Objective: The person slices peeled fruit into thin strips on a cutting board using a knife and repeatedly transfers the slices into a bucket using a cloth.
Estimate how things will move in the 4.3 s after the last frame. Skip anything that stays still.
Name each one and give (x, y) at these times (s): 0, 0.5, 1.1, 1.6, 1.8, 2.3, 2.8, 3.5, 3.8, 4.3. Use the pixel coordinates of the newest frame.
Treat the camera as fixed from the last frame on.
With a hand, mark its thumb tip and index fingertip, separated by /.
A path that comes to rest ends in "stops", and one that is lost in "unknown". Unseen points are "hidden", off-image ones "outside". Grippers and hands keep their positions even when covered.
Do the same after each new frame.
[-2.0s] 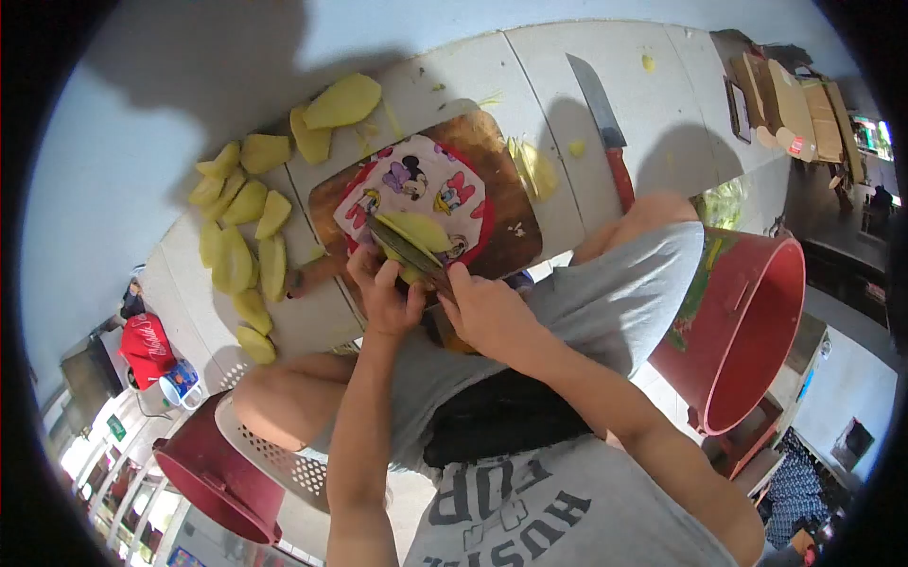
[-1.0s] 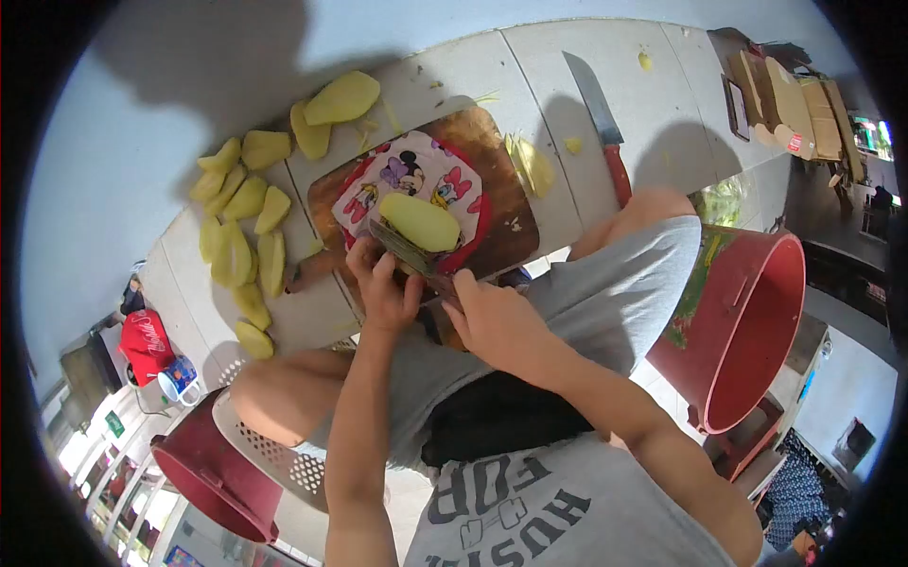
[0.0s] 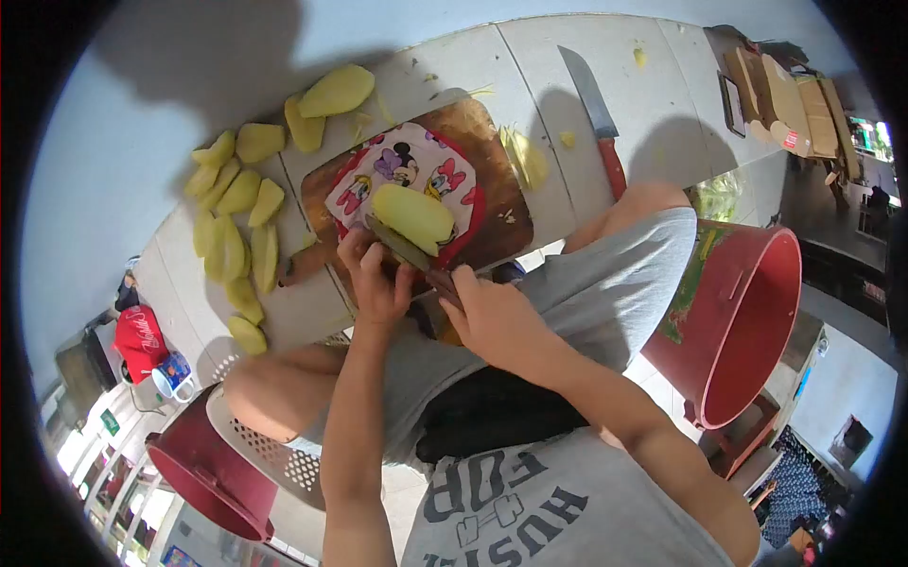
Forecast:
wavy-bladed knife with dark wooden handle: (416, 258) (423, 286) (420, 267) (419, 252) (432, 241) (515, 220) (512, 223) (505, 224) (499, 216) (458, 223)
peeled yellow-green fruit piece: (409, 225) (406, 228) (410, 225) (417, 219) (413, 223) (417, 226) (421, 227) (428, 222) (421, 228) (399, 237)
left hand: (406, 261)/(382, 237) (407, 262)/(388, 238) (409, 259)/(389, 237) (412, 253)/(389, 232) (416, 251)/(388, 228) (429, 265)/(405, 238) (424, 249)/(405, 222) (459, 231)/(441, 194) (446, 243)/(434, 206) (429, 266)/(417, 221)
right hand: (445, 304)/(464, 289) (455, 333)/(476, 319) (443, 310)/(460, 297) (439, 291)/(454, 269) (460, 294)/(476, 272) (526, 277)/(533, 265) (525, 277)/(533, 257) (519, 278)/(528, 256) (515, 275)/(524, 254) (489, 279)/(501, 255)

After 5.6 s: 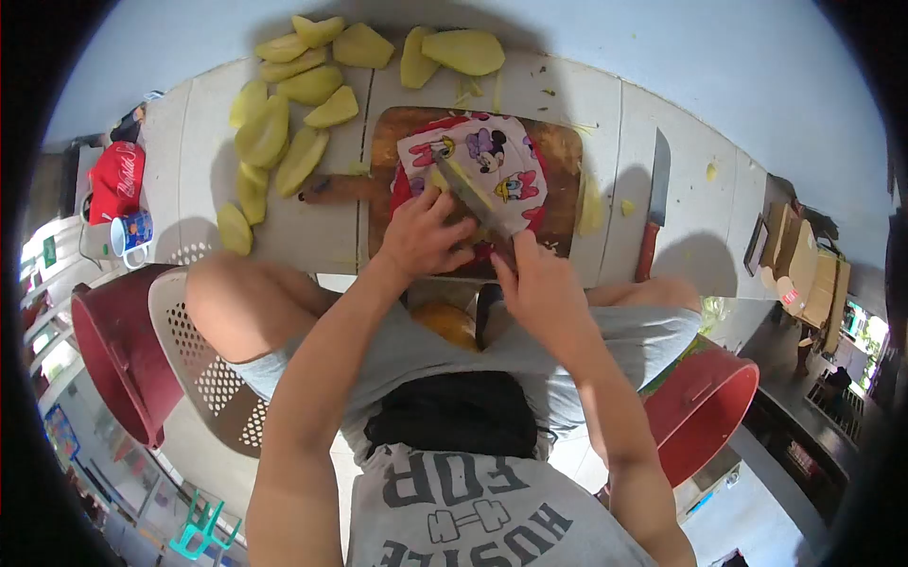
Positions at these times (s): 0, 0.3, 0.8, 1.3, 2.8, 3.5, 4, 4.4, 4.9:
wavy-bladed knife with dark wooden handle: (475, 203) (478, 210) (479, 213) (479, 211) (470, 223) (474, 229) (469, 229) (470, 232) (461, 235)
left hand: (467, 248)/(470, 226) (466, 248)/(473, 222) (462, 249)/(466, 224) (462, 244)/(464, 224) (447, 237)/(455, 213) (447, 239)/(453, 221) (447, 234)/(451, 215) (446, 237)/(449, 218) (441, 239)/(444, 220)
right hand: (497, 262)/(518, 250) (496, 269)/(518, 260) (495, 257)/(515, 243) (497, 259)/(516, 250) (488, 271)/(506, 257) (489, 277)/(507, 264) (485, 276)/(506, 260) (485, 281)/(503, 266) (476, 292)/(499, 284)

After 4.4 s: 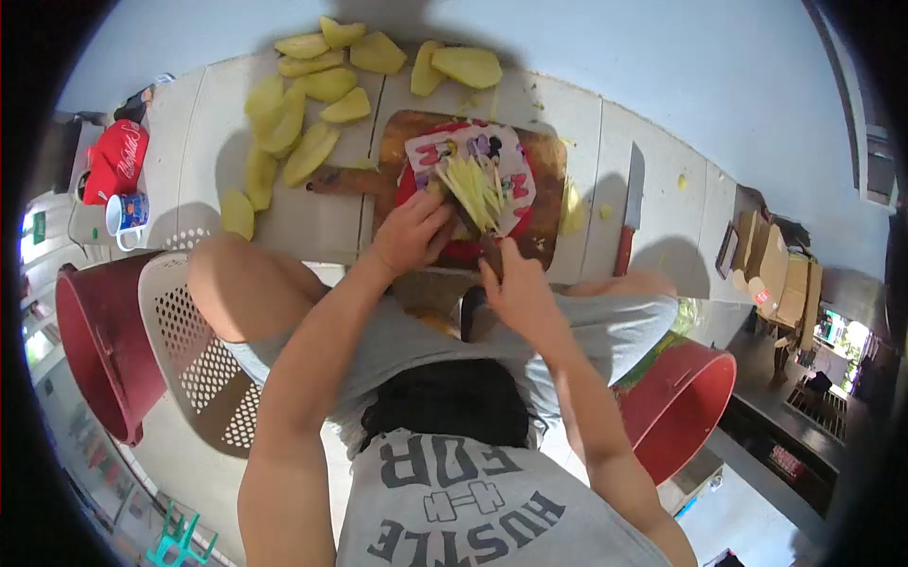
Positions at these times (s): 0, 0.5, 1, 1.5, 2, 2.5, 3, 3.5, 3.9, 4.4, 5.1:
wavy-bladed knife with dark wooden handle: (471, 221) (465, 221) (465, 224) (465, 228) (463, 228) (457, 229) (458, 229) (452, 235) (452, 237) (453, 237) (460, 248)
left hand: (447, 227)/(453, 208) (443, 229)/(449, 209) (440, 229)/(447, 211) (439, 229)/(447, 213) (435, 233)/(442, 219) (433, 230)/(441, 219) (430, 230)/(437, 219) (426, 232)/(431, 221) (426, 232)/(431, 223) (424, 235)/(430, 224) (422, 229)/(424, 217)
right hand: (483, 266)/(499, 253) (477, 273)/(497, 266) (477, 271)/(496, 264) (475, 272)/(494, 266) (474, 276)/(494, 268) (469, 272)/(490, 266) (467, 281)/(489, 272) (466, 281)/(486, 276) (463, 285)/(483, 278) (463, 284)/(481, 276) (471, 292)/(490, 285)

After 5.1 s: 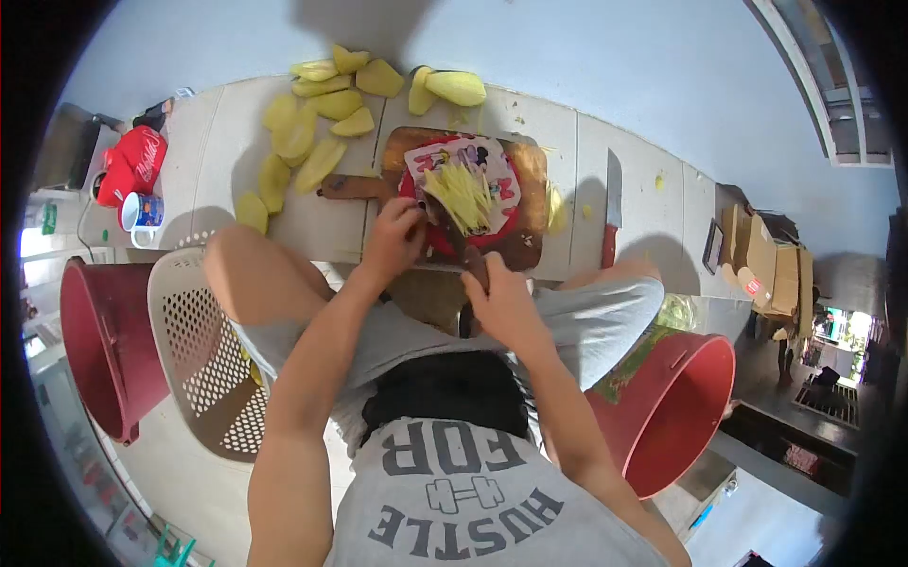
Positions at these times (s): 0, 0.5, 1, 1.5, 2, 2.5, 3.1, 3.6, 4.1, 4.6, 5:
wavy-bladed knife with dark wooden handle: (454, 234) (483, 237) (501, 257) (543, 227) (509, 150) (555, 123) (769, 369) (734, 392) (735, 315) (603, 218) (478, 210)
red and pink cartoon-print cloth: (460, 191) (460, 191) (460, 191) (460, 191) (453, 186) (478, 191) (710, 362) (690, 366) (578, 187) (461, 199) (461, 199)
peeled yellow-green fruit piece: (460, 196) (458, 197) (466, 194) (461, 199) (461, 199) (494, 193) (728, 388) hidden hidden hidden hidden
left hand: (420, 226)/(423, 215) (438, 254)/(456, 230) (442, 233)/(488, 215) (404, 201)/(393, 176) (426, 197)/(427, 200) (442, 179)/(442, 173) (726, 370)/(726, 367) (717, 351)/(716, 351) (620, 183)/(622, 177) (368, 225)/(367, 216) (326, 158)/(316, 143)
right hand: (466, 272)/(483, 267) (500, 286)/(510, 260) (512, 307)/(520, 277) (539, 289)/(556, 264) (506, 202)/(521, 181) (548, 183)/(561, 164) (732, 389)/(751, 393) (707, 402)/(723, 407) (702, 347)/(713, 348) (594, 281)/(609, 271) (479, 248)/(501, 228)

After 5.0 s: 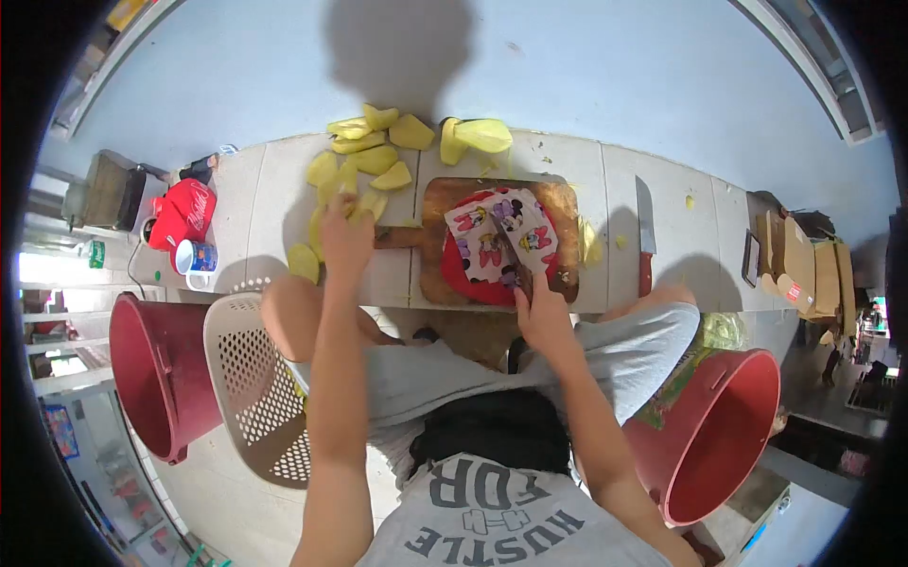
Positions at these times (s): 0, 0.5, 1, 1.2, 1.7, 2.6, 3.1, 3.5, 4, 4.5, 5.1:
wavy-bladed knife with dark wooden handle: (512, 252) (510, 248) (513, 251) (507, 259) (512, 269) (514, 268) (505, 256) (517, 272) (508, 260) stops
peeled yellow-green fruit piece: (340, 184) (349, 184) (483, 258) (480, 254) (480, 254) (482, 255) (486, 257) (485, 252) stops
left hand: (369, 213)/(358, 199) (361, 207)/(337, 173) (478, 247)/(479, 236) (482, 258)/(465, 231) (483, 264)/(473, 247) (494, 267)/(488, 241) stops
right hand: (515, 288)/(536, 268) (518, 290)/(532, 281) (522, 291)/(534, 279) (513, 296)/(526, 284) (515, 304)/(528, 296) (531, 319)/(547, 312) (517, 293)/(529, 290) (533, 316)/(549, 313) (520, 298)/(534, 294) (513, 293)/(527, 288) (517, 302)/(532, 298)

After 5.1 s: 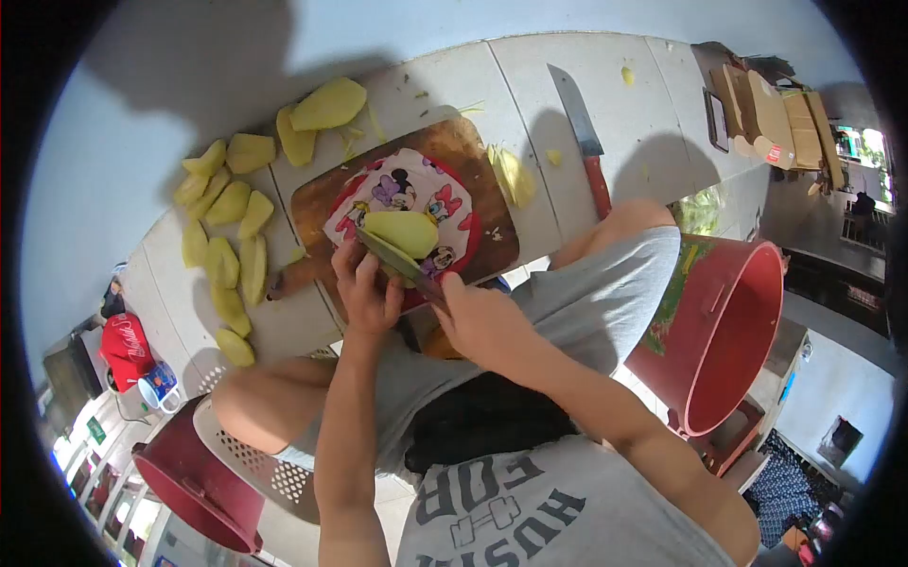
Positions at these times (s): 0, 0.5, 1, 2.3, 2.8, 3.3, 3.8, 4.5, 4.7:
wavy-bladed knife with dark wooden handle: (407, 266) (418, 292) (408, 274) (406, 270) (418, 299) (411, 280) (400, 264) (413, 286) (403, 273)
right hand: (442, 313)/(458, 300) (458, 337)/(477, 324) (439, 317)/(456, 301) (445, 310)/(435, 251) (445, 350)/(471, 330) (432, 317)/(453, 299) (423, 306)/(439, 289) (437, 327)/(455, 309) (427, 311)/(443, 294)

